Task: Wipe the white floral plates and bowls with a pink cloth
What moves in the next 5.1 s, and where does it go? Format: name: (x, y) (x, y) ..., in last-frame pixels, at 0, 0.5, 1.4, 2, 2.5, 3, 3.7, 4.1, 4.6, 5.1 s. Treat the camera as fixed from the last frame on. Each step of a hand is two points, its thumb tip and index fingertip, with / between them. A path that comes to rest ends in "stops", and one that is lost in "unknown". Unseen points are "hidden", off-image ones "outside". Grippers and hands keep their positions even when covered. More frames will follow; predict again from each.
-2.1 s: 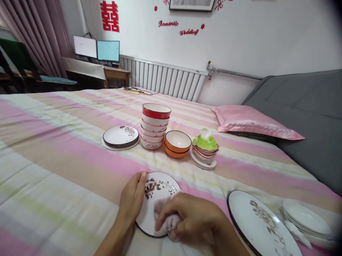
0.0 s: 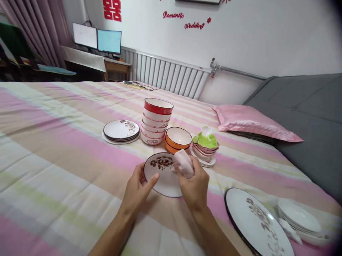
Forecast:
small white floral plate: (166, 175) (162, 176) (162, 178) (165, 178) (165, 177) (165, 177) (164, 178) (162, 178) (160, 184) (162, 182)
pink cloth: (183, 164) (181, 169) (183, 178) (184, 168) (198, 165) (196, 172) (192, 184) (180, 178) (179, 175) (179, 192)
left hand: (157, 173)/(152, 164) (150, 170)/(147, 159) (148, 170)/(150, 165) (148, 168)/(148, 164) (148, 168)/(148, 164) (147, 168)/(147, 164) (147, 167)/(147, 164) (147, 169)/(146, 165) (153, 176)/(155, 171) (153, 175)/(155, 170)
right hand: (179, 164)/(184, 158) (173, 170)/(175, 158) (192, 160)/(185, 156) (188, 179)/(177, 155) (201, 153)/(194, 148) unknown

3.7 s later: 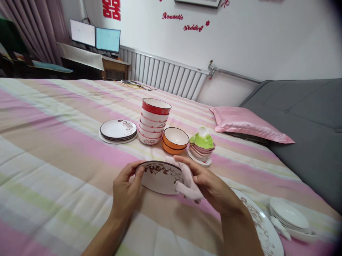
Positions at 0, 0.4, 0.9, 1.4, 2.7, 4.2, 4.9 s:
small white floral plate: (161, 177) (159, 178) (157, 183) (159, 181) (160, 174) (160, 182) (161, 174)
pink cloth: (188, 183) (176, 178) (175, 174) (175, 191) (183, 168) (172, 177) (185, 169)
left hand: (144, 167)/(144, 163) (144, 169)/(144, 165) (150, 175)/(152, 171) (150, 175)/(152, 170) (144, 166)/(143, 161) (152, 176)/(158, 171) (147, 168)/(150, 166)
right hand: (190, 177)/(176, 158) (175, 172)/(168, 157) (175, 172)/(171, 152) (175, 186)/(163, 166) (178, 172)/(174, 162) (165, 180)/(162, 166) (178, 170)/(174, 161)

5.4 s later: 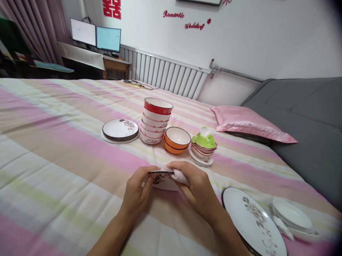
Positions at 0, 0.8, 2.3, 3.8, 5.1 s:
small white floral plate: (164, 180) (164, 178) (159, 169) (162, 169) (164, 178)
pink cloth: (180, 176) (182, 171) (182, 165) (187, 166) (173, 174)
left hand: (154, 175)/(159, 170) (154, 171)/(159, 168) (146, 164)/(147, 164) (147, 165)/(149, 162) (155, 174)/(160, 170)
right hand: (176, 177)/(167, 167) (175, 174)/(171, 163) (175, 162)/(176, 157) (179, 167)/(178, 159) (175, 175)/(166, 167)

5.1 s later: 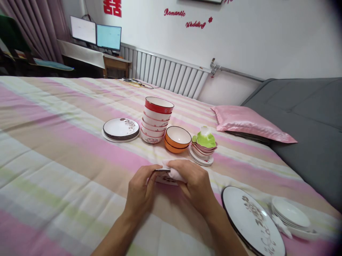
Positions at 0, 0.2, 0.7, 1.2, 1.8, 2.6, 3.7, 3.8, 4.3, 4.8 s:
small white floral plate: (165, 176) (165, 175) (160, 167) (156, 164) (172, 172) (171, 172) (169, 167) (169, 166) (167, 164) (166, 163)
pink cloth: (174, 173) (181, 170) (183, 164) (179, 165) (183, 166) (181, 165) (186, 161) stops
left hand: (156, 172)/(161, 168) (154, 170)/(158, 166) (145, 163)/(147, 161) (139, 163)/(141, 163) (158, 175)/(154, 161) (163, 177)/(166, 157) (159, 173)/(155, 152) (159, 172)/(154, 151) (156, 171)/(149, 149) (156, 170)/(148, 149)
right hand: (176, 174)/(167, 165) (177, 171)/(171, 162) (176, 163)/(176, 156) (174, 162)/(174, 157) (186, 167)/(178, 156) (182, 168)/(175, 155) (180, 162)/(179, 153) stops

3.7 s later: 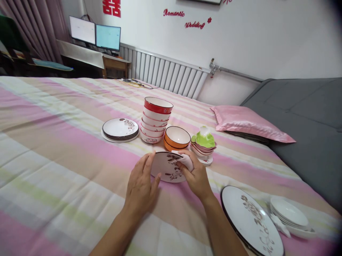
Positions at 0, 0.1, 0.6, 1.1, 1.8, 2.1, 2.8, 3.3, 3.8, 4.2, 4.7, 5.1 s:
small white floral plate: (168, 167) (168, 166) (166, 164) (165, 163) (171, 171) (170, 172) (166, 172) (167, 172) (167, 172) (158, 169) (164, 172) (165, 171)
pink cloth: (185, 161) (185, 161) (185, 162) (185, 162) (183, 166) (180, 167) (178, 171) (180, 173) (181, 169) (169, 171) (177, 167) (178, 166)
left hand: (159, 173)/(154, 152) (158, 173)/(153, 151) (156, 171)/(148, 149) (155, 170)/(147, 149) (161, 176)/(153, 155) (162, 179)/(162, 155) (162, 180)/(166, 158) (162, 178)/(163, 156) (161, 177)/(161, 155) (158, 180)/(162, 157) (161, 179)/(165, 158) (160, 176)/(162, 154)
right hand: (179, 162)/(178, 153) (179, 162)/(178, 153) (179, 162)/(179, 153) (178, 162)/(178, 154) (183, 167)/(178, 156) (178, 169)/(173, 158) (171, 170)/(170, 158) (178, 176)/(173, 164) (184, 178)/(176, 154) (162, 184)/(168, 152) (175, 169)/(173, 159) (177, 170)/(175, 157)

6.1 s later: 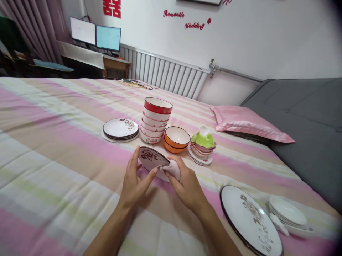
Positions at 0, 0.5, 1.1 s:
small white floral plate: (156, 163) (145, 168) (136, 176)
pink cloth: (172, 169) (158, 182) (163, 178)
right hand: (169, 172)/(167, 157) (158, 190)/(154, 166) (165, 186)/(157, 165)

